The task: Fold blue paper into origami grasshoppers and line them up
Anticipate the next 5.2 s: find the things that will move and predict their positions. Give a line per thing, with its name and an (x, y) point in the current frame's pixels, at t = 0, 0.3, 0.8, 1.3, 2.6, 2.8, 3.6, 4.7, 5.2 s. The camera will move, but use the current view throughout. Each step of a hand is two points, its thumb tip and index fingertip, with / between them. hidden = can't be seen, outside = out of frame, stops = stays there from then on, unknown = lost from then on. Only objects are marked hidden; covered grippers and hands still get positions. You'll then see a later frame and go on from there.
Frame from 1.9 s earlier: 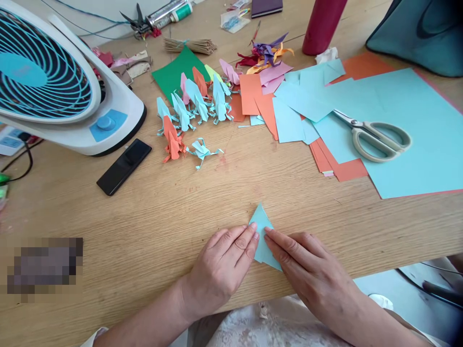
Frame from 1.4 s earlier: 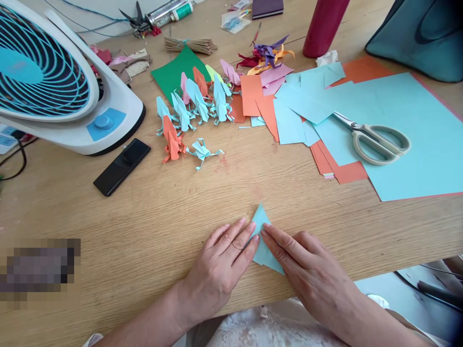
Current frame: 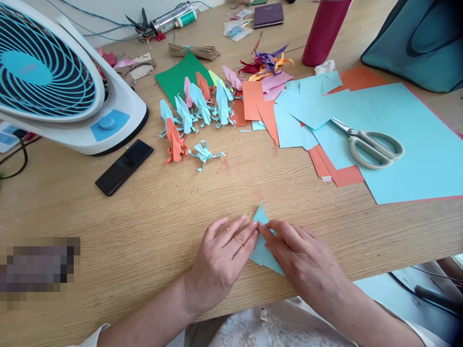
folded light blue paper triangle: (261, 244) (261, 244) (261, 244) (261, 244) (267, 246) stops
left hand: (248, 249)/(261, 234) (247, 248)/(262, 230) (246, 246)/(262, 225) (247, 242)/(261, 220) (257, 263)/(265, 250) (256, 263)/(266, 249) (255, 263)/(267, 249) (256, 262)/(266, 250) (255, 258)/(264, 250)
right hand: (277, 244)/(260, 232) (279, 245)/(261, 227) (277, 240)/(264, 222) (274, 235)/(261, 220) (280, 239)/(258, 214) (277, 237)/(258, 213) (277, 233)/(259, 209) (273, 229)/(262, 207) (298, 231)/(284, 208)

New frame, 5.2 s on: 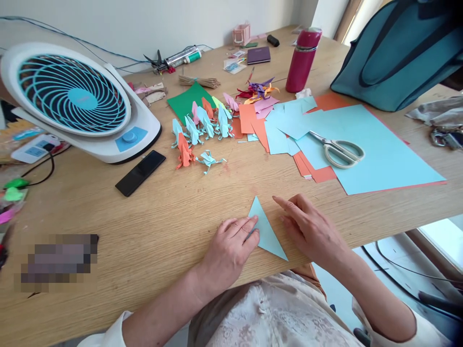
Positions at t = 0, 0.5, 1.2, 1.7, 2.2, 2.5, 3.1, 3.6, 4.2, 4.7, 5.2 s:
folded light blue paper triangle: (264, 231) (268, 232) (265, 234) (265, 234) (261, 232) (262, 234) (285, 243) (278, 251) (269, 239) (275, 248) (275, 258)
left hand: (252, 240)/(259, 234) (270, 249)/(268, 225) (257, 216)/(254, 216) (261, 216)/(255, 215) (253, 210)/(252, 215) (252, 226)/(249, 229) (282, 231)/(278, 236) (283, 234)/(278, 240) (262, 240)/(259, 245) (254, 235)/(256, 234) (258, 236)/(253, 240)
right hand: (285, 216)/(274, 199) (293, 235)/(279, 222) (286, 256)/(273, 244) (285, 257)/(274, 252) (284, 258)/(274, 253) (278, 270)/(269, 254) (292, 245)/(288, 249) (288, 247)/(281, 246) (293, 240)/(287, 229) (288, 241)/(277, 216) (280, 239)/(273, 242)

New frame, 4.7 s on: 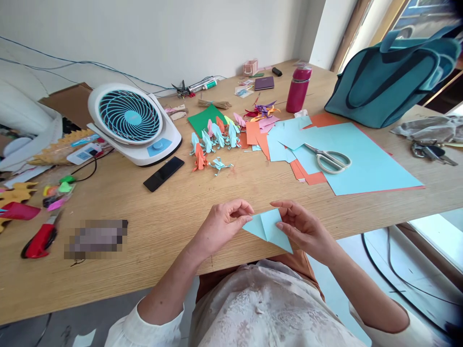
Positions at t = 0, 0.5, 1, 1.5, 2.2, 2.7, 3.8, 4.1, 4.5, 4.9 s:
folded light blue paper triangle: (268, 228) (268, 236) (265, 229) (258, 227) (266, 232) stops
left hand: (252, 218)/(254, 218) (256, 219)/(252, 223) (252, 216)/(246, 220) (252, 205)/(245, 208) (263, 237)/(261, 226) (263, 233)/(261, 224) (259, 235)/(260, 224) stops
right hand: (278, 222)/(271, 205) (273, 222)/(268, 224) (271, 221)/(271, 225) (271, 218)/(260, 219) (275, 221)/(269, 225) (275, 226)/(271, 227) (269, 227)/(268, 223) (267, 223)/(269, 222) stops

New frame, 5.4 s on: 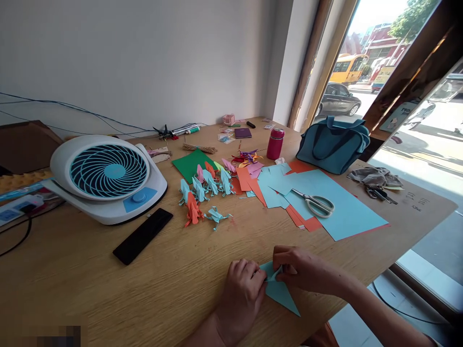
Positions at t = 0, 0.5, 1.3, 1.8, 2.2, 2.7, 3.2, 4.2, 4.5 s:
folded light blue paper triangle: (278, 287) (272, 269) (271, 266) (267, 266) stops
left hand: (261, 281)/(266, 283) (255, 267)/(260, 270) (261, 270)/(261, 265) (250, 270)/(251, 270) (245, 264)/(245, 268) (240, 266)/(241, 268) (238, 272)/(243, 262) (245, 289)/(250, 273) (245, 288)/(249, 271)
right hand: (283, 276)/(283, 279) (272, 257)/(273, 265) (273, 264)/(279, 270) (269, 261)/(277, 264) (266, 256)/(275, 258) (266, 253)/(272, 254) stops

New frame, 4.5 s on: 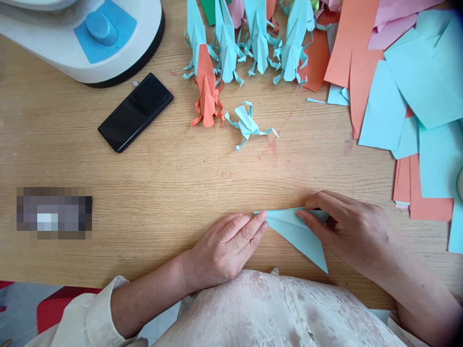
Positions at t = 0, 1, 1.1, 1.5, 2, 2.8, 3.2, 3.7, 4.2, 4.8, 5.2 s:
left hand: (255, 242)/(267, 227) (248, 242)/(262, 226) (249, 242)/(265, 225) (252, 241)/(267, 221) (250, 241)/(266, 219) (264, 215)/(267, 210) (262, 214)/(267, 212) (262, 212)/(264, 216) stops
right hand: (304, 211)/(310, 214) (305, 214)/(311, 217) (306, 213)/(312, 218) (305, 214)/(312, 218) (300, 227)/(291, 208) (301, 226)/(292, 210) (301, 224)/(292, 211) (302, 224)/(296, 213) (304, 221)/(309, 226) (306, 217)/(311, 226) (303, 218)/(313, 225)

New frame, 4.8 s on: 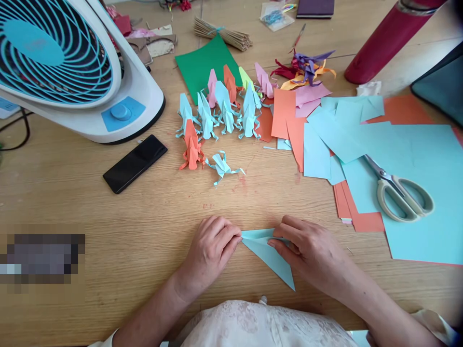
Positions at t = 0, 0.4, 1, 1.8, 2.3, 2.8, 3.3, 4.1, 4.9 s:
left hand: (238, 236)/(240, 241) (238, 235)/(239, 239) (236, 234)/(236, 237) (234, 231)/(235, 234) (234, 230)/(235, 234) (232, 254)/(247, 238) stops
right hand: (273, 239)/(280, 247) (271, 240)/(281, 246) (271, 237)/(285, 244) (270, 233)/(283, 240) stops

